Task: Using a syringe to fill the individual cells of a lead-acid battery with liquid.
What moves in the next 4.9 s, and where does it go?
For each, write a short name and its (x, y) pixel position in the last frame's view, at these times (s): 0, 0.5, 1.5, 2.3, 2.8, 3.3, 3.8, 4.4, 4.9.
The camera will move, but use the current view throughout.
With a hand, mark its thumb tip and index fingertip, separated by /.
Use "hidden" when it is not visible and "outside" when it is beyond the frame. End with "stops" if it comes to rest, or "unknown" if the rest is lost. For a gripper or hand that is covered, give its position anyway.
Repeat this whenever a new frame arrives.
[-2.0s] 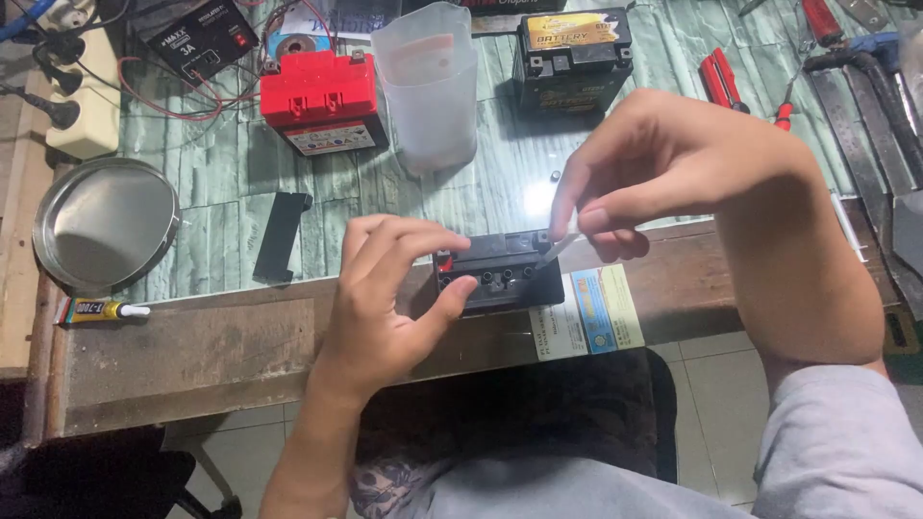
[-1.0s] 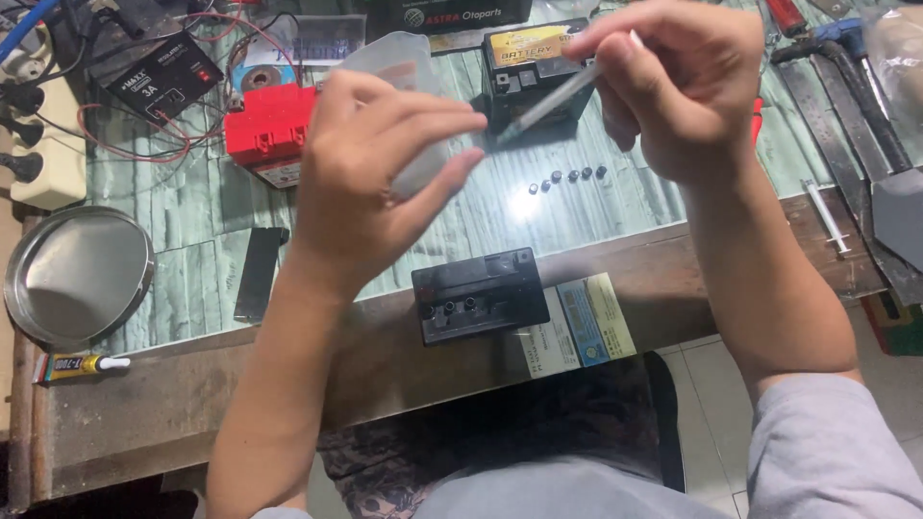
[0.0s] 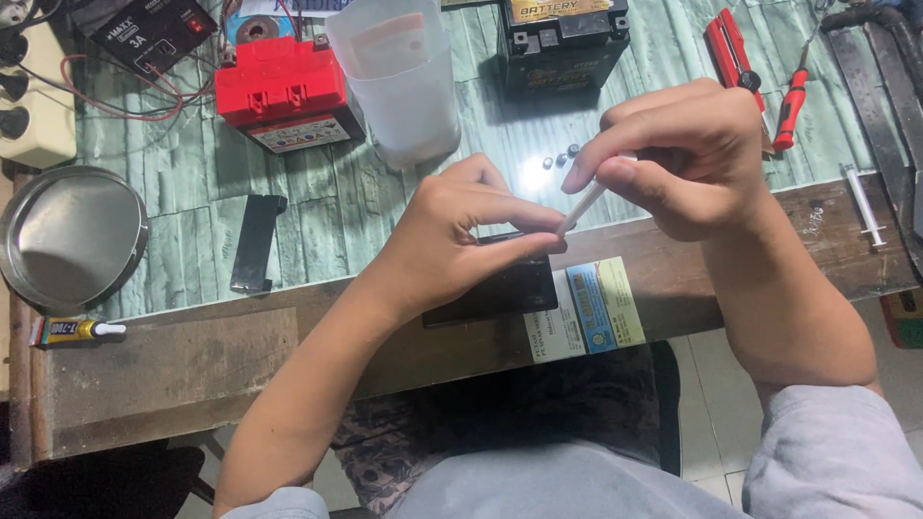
thin plastic syringe with needle: (588, 198) (587, 196) (624, 189) (646, 205) (692, 118) (536, 17) (529, 31) (520, 43) (644, 73)
left hand: (553, 247)/(563, 229) (553, 244)/(566, 225) (560, 250)/(572, 232) (567, 258)/(581, 232) (460, 132)/(506, 145) (498, 167)/(531, 190) (503, 174)/(532, 189) stops
right hand: (599, 168)/(572, 178) (603, 146)/(579, 166) (749, 78)/(697, 99) (889, 86)/(614, 189) outside/(744, 85) outside outside/(570, 14) (594, 41)/(568, 37) (693, 3)/(669, 33)

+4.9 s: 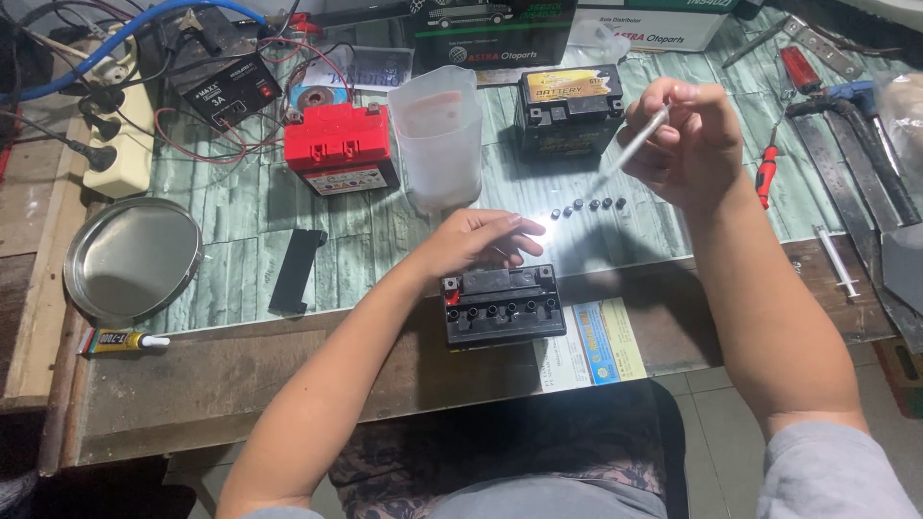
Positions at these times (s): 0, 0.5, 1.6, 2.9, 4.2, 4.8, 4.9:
thin plastic syringe with needle: (637, 143) (597, 208) (609, 238) (610, 237) (618, 233) (642, 206) (641, 117)
left hand: (518, 221)/(542, 232) (525, 218)/(548, 225) (580, 272)/(593, 277) (577, 277)/(584, 287) (576, 278)/(583, 290) (569, 222)/(600, 260) (568, 225)/(598, 250)
right hand: (673, 95)/(656, 115) (624, 144)/(609, 163) (642, 214)/(654, 207) (653, 196)/(673, 195) (729, 156)/(692, 153) (841, 113)/(673, 195) (852, 98)/(689, 109)

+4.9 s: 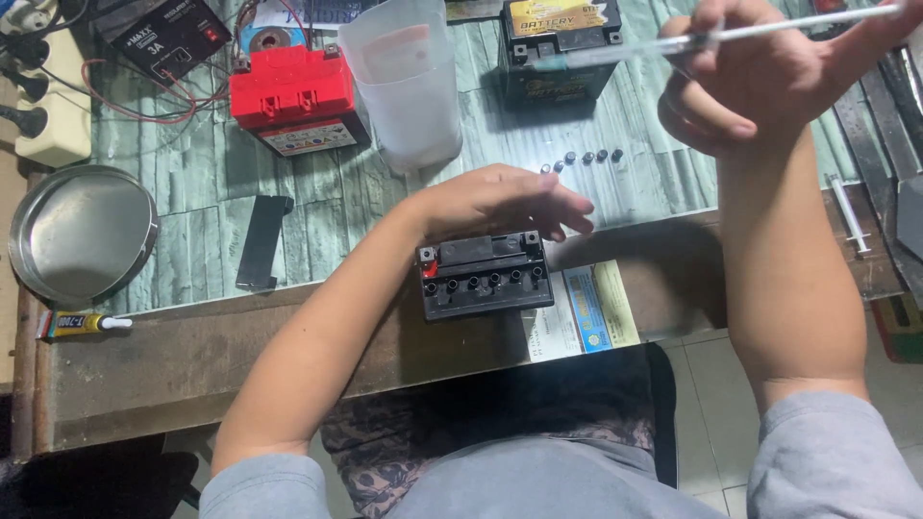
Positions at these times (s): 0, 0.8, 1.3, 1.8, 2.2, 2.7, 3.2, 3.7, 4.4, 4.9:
thin plastic syringe with needle: (642, 49) (530, 63) (630, 177) (627, 220) (623, 222) (620, 221) (622, 211) (624, 210) (628, 211) (625, 228)
left hand: (556, 184)/(590, 210) (561, 212)/(598, 216) (563, 209)/(579, 236) (560, 255)/(576, 264) (557, 264)/(572, 272) (555, 264)/(576, 261) (554, 261)/(574, 262) (555, 261)/(574, 262) (552, 265)/(575, 264) (550, 269)/(573, 270)
right hand: (912, 11)/(702, 35) (594, 69)/(576, 66) (730, 123)/(689, 137) (711, 216)/(671, 202) (696, 209)/(691, 181) (681, 207)/(689, 186) (694, 175)/(704, 158) (739, 143)/(748, 129) (803, 123)/(789, 115) (853, 164)/(626, 231)

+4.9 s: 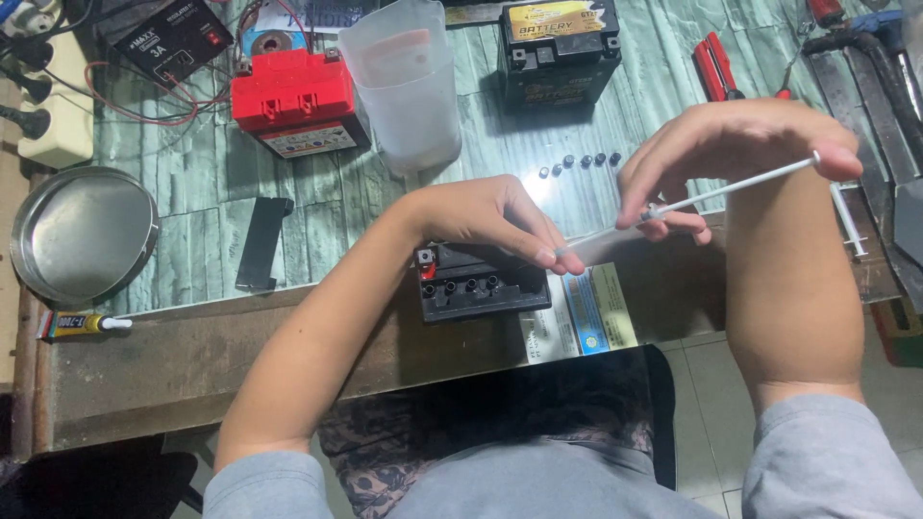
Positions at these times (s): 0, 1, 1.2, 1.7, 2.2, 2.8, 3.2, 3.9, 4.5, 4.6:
thin plastic syringe with needle: (623, 228) (525, 38) (525, 38) (515, 69) (546, 77) (561, 194) stops
left hand: (549, 268)/(572, 270) (547, 187)/(590, 250) (549, 189)/(589, 249) (548, 189)/(587, 249) (562, 218)/(588, 248) (554, 218)/(584, 229) (553, 233)/(581, 241) (537, 246)/(553, 249) (539, 253)/(543, 258) (540, 253)/(543, 259)
right hand: (845, 164)/(624, 231) (697, 41)/(550, 27) (687, 48)/(550, 30) (591, 94)/(539, 71) (634, 68)/(601, 64) (591, 140)/(570, 158) (577, 148)/(556, 161) (581, 153)/(591, 134) (581, 161)/(589, 152) (582, 159)/(592, 152)

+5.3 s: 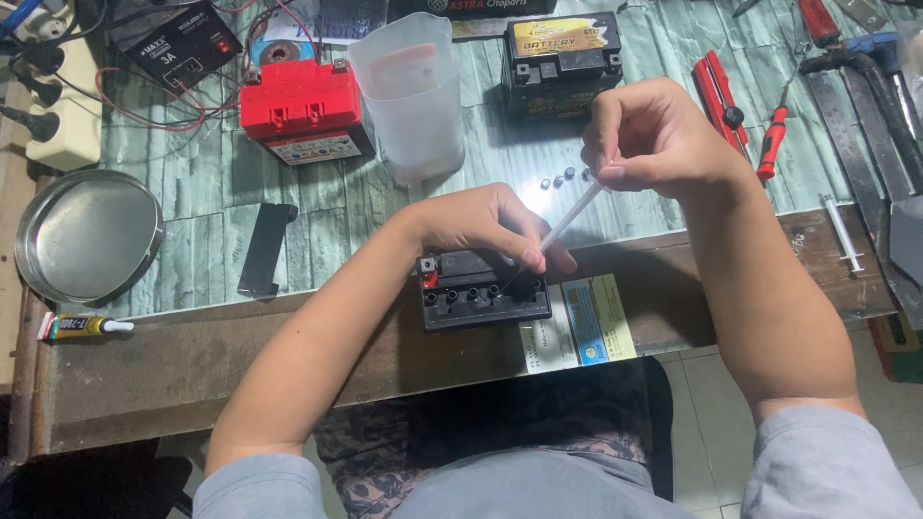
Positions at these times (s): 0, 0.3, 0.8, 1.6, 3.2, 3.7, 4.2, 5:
thin plastic syringe with needle: (568, 218) (569, 216) (571, 215) (583, 208) (588, 39) (519, 68) (507, 91) (589, 143)
left hand: (540, 266)/(537, 274) (539, 265)/(537, 275) (540, 258)/(540, 270) (540, 260)/(543, 271) (536, 203)/(591, 238) (543, 215)/(595, 234) (542, 201)/(593, 239) (557, 231)/(589, 232)
right hand: (598, 179)/(612, 168) (599, 174)/(616, 166) (609, 172)/(624, 163) (650, 145)/(658, 139) (820, 95)/(630, 33) (690, 104)/(543, 60) (577, 109)/(543, 99) (667, 80)/(625, 110)

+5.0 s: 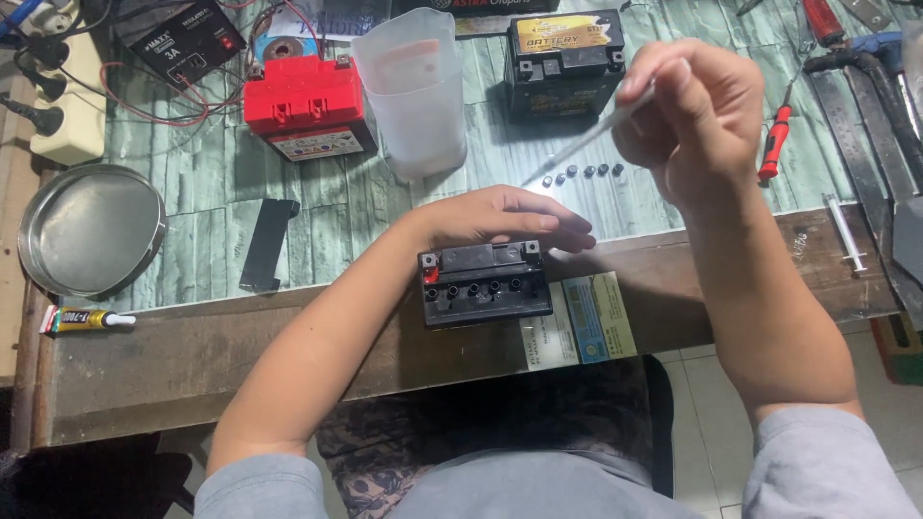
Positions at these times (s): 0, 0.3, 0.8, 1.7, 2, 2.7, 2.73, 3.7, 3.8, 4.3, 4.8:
thin plastic syringe with needle: (588, 137) (578, 220) (568, 239) (552, 271) (553, 266) (547, 265) (547, 266) (568, 247) (571, 249) stops
left hand: (557, 226)/(589, 228) (556, 221)/(593, 225) (555, 215)/(590, 217) (521, 285)/(543, 267) (526, 288)/(518, 268) (536, 279)/(527, 273) (539, 277)/(526, 273) (536, 285)/(526, 277) (531, 295)/(532, 280) (479, 336)/(476, 220) (471, 337)/(411, 251)
right hand: (667, 72)/(624, 103) (605, 148)/(600, 203) (570, 189)/(579, 235) (532, 264)/(539, 289) (534, 262)/(532, 275) (545, 251)/(559, 243) (546, 251)/(561, 242) (565, 234)/(591, 201) (572, 243)/(576, 191) (557, 330)/(527, 230) (535, 317)/(539, 265)

